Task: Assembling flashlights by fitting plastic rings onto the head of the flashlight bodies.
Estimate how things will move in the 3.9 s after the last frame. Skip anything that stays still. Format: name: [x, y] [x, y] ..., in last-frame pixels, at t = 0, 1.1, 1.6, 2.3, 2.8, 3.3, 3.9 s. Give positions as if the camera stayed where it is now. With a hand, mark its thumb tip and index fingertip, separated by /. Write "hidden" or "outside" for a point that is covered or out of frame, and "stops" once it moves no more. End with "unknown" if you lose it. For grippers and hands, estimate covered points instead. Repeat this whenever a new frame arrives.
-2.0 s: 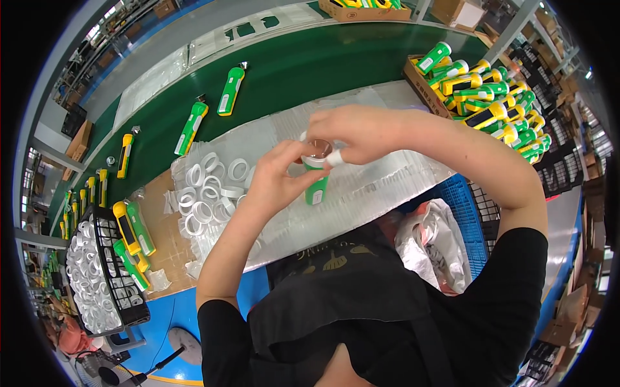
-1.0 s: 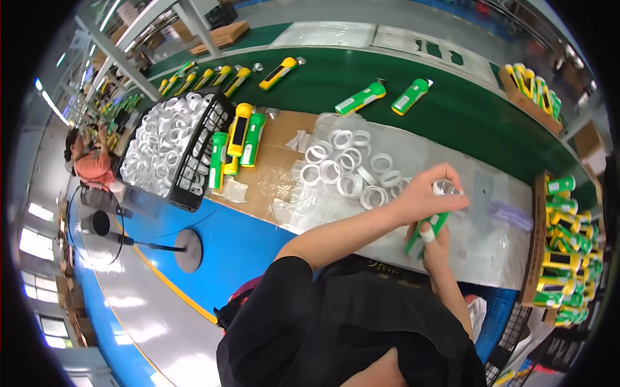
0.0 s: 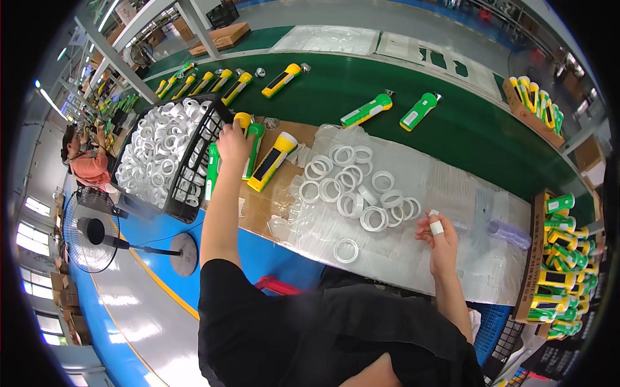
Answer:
green and yellow flashlight: [239, 128] [442, 272] [447, 281] [458, 282] [451, 283] [445, 250] [450, 230]
left hand: [257, 131]/[239, 119] [426, 210]/[430, 203] [451, 249]/[452, 248] [446, 231]/[454, 209] [438, 257]/[455, 244] [429, 220]/[444, 205] [371, 186]/[395, 176]
right hand: [432, 216]/[423, 211] [428, 262]/[425, 240] [437, 261]/[431, 242] [463, 260]/[456, 244] [446, 262]/[438, 246] [444, 234]/[437, 214] [447, 217]/[448, 194]

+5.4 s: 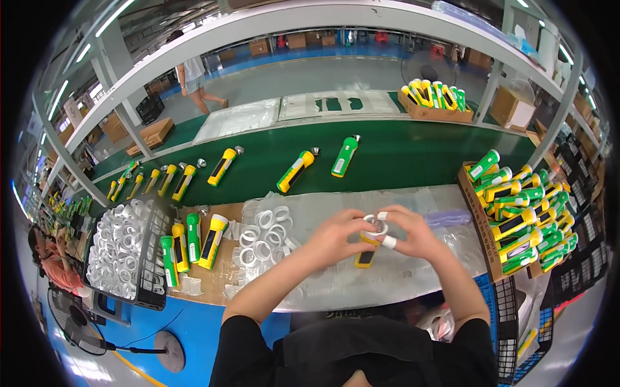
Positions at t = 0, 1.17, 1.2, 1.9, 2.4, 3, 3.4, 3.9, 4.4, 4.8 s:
green and yellow flashlight: [368, 246] [367, 250] [368, 250] [368, 248] [368, 248] [368, 248] [366, 241] [348, 269] [285, 229] [212, 211]
green and yellow flashlight: [344, 157] [344, 157] [344, 157] [344, 157] [344, 157] [344, 157] [344, 157] [344, 157] [344, 157] [356, 147]
white plastic ring: [374, 226] [378, 225] [377, 224] [377, 224] [376, 224] [377, 221] [370, 217] [339, 240] [279, 211] [268, 212]
left hand: [370, 246]/[372, 229] [380, 246]/[381, 230] [378, 244]/[379, 229] [377, 244]/[376, 228] [379, 243]/[376, 227] [379, 241]/[375, 225] [372, 236]/[368, 219] [345, 237]/[346, 230] [256, 195]/[281, 193] [221, 186]/[222, 194]
right hand: [381, 237]/[380, 215] [378, 242]/[385, 225] [376, 240]/[386, 225] [375, 245]/[384, 219] [372, 239]/[387, 217] [372, 230]/[384, 215] [366, 236]/[378, 208] [340, 284]/[346, 279] [286, 253]/[299, 249] [340, 155]/[349, 149]

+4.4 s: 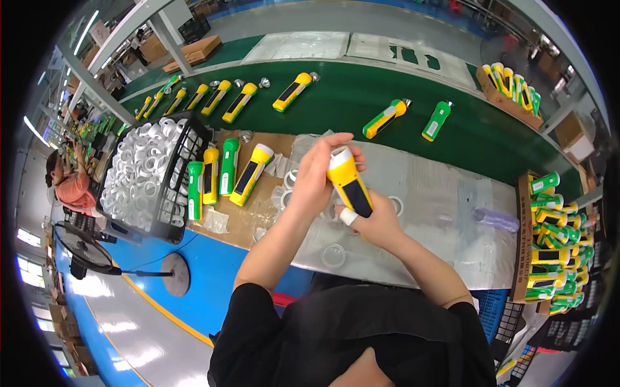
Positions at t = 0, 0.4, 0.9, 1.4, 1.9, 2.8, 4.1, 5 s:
green and yellow flashlight: [350, 186] [256, 144] [262, 162] [268, 177] stops
green and yellow flashlight: [436, 121] [438, 110] [446, 126] [438, 231] [447, 286] [444, 280] [447, 229] [442, 237]
white plastic ring: [339, 157] [323, 155] [303, 153] [284, 151] stops
white plastic ring: hidden hidden hidden hidden hidden hidden [429, 199] [451, 209]
left hand: [320, 134]/[350, 139] [271, 114]/[270, 123] [325, 129]/[322, 121] [413, 199]/[412, 208] [446, 275]/[455, 251] [419, 257]/[439, 247] [427, 225]/[434, 205] [439, 227]/[448, 209]
right hand: [339, 210]/[351, 206] [412, 110]/[422, 107] [435, 113]/[438, 113] [411, 237]/[430, 205] [428, 253]/[424, 235] [423, 259]/[419, 242] [434, 213]/[440, 179] [443, 218]/[462, 208]

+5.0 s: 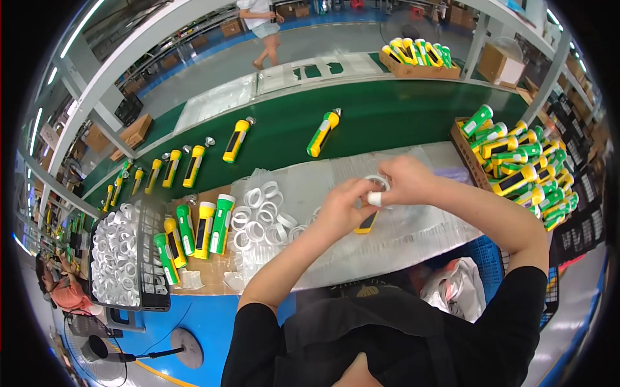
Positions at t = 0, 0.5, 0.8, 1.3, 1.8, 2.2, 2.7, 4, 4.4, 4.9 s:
green and yellow flashlight: [368, 213] [366, 207] [351, 203] [310, 212] [205, 207] [199, 210] stops
green and yellow flashlight: [323, 134] [323, 134] [323, 134] [323, 134] [330, 134] [337, 130] [368, 227] [391, 241] [372, 244] [367, 204]
white plastic ring: [376, 186] [371, 178] [345, 183] [300, 182] [245, 188] [210, 192] stops
white plastic ring: hidden hidden hidden hidden hidden hidden hidden hidden [330, 205] [321, 191]
left hand: [376, 207]/[375, 188] [373, 197]/[372, 179] [363, 191]/[349, 184] [277, 167]/[296, 157] [216, 175]/[212, 181] [199, 163]/[200, 167] [341, 189]/[350, 186] [370, 232]/[385, 216] [363, 228]/[374, 216] [330, 204]/[317, 179]
right hand: [375, 197]/[391, 181] [369, 189]/[372, 166] [336, 221]/[348, 200] [309, 225]/[318, 224] [330, 120]/[347, 121] [336, 102]/[332, 109] [347, 235]/[357, 209] [380, 229]/[370, 221] [364, 225]/[353, 217] [355, 199]/[357, 181]

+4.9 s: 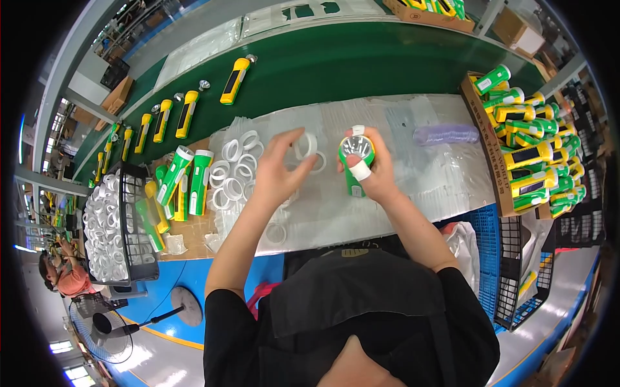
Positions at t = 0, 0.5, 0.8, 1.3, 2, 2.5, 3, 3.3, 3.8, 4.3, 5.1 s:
green and yellow flashlight: [173, 176] [173, 176] [173, 176] [173, 176] [173, 176] [173, 176] [173, 176] [163, 195] [167, 184] stops
green and yellow flashlight: [356, 166] [356, 173] [363, 176] [365, 177] [366, 174] [335, 188] [170, 169] [172, 171] stops
green and yellow flashlight: [234, 80] [234, 80] [234, 80] [234, 80] [234, 80] [234, 80] [234, 80] [253, 77] [263, 72] [345, 211] [409, 216]
white plastic ring: [305, 145] [342, 144] [367, 146] [377, 148] [377, 136] [323, 151] [176, 144] [178, 144] stops
left hand: [315, 160]/[301, 131] [345, 175]/[345, 150] [358, 174]/[364, 149] [374, 170]/[375, 149] [372, 157]/[374, 135] [346, 148]/[331, 146] [197, 129]/[183, 130] [205, 147]/[187, 139] [197, 124]/[190, 117] [332, 145]/[354, 150] [381, 163]/[382, 141]
right hand: [345, 156]/[349, 134] [345, 159]/[345, 129] [376, 162]/[372, 134] [402, 152]/[388, 144] [373, 148]/[384, 129] [328, 200]/[335, 182] [271, 96]/[286, 94] [249, 70]/[269, 71] [252, 53]/[257, 57] [336, 205]/[327, 187] [407, 192]/[396, 177]

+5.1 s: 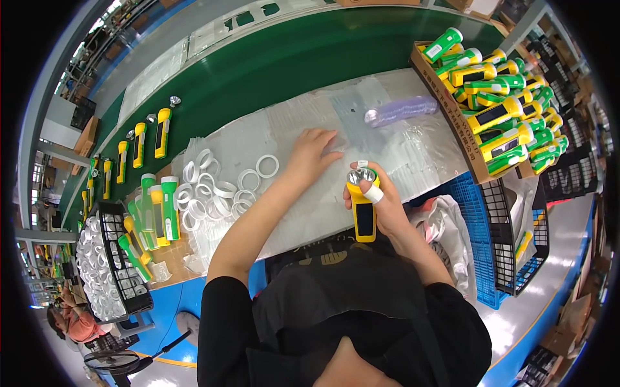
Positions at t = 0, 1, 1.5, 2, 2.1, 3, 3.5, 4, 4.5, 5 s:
green and yellow flashlight: [362, 205] [313, 206] [302, 169] [299, 173] [297, 164] [300, 169] [295, 173] stops
white plastic ring: [267, 166] [267, 166] [266, 157] [292, 119] [274, 119] [280, 147] [303, 141] [309, 146] [313, 142] [307, 141]
left hand: [338, 155]/[334, 132] [305, 177]/[318, 152] [278, 170]/[272, 139] [299, 140]/[291, 133] [285, 142]/[275, 134] [296, 172]/[287, 152] [309, 170]/[303, 145] [319, 169]/[312, 147] [321, 164]/[315, 143] [325, 157]/[316, 136]
right hand: [361, 180]/[351, 166] [308, 173]/[299, 162] [301, 166]/[293, 142] [288, 169]/[283, 143] [288, 165]/[283, 139] [288, 165]/[284, 135] [320, 157]/[305, 128] [338, 146]/[325, 140] [337, 148]/[327, 136] [313, 156]/[319, 121]

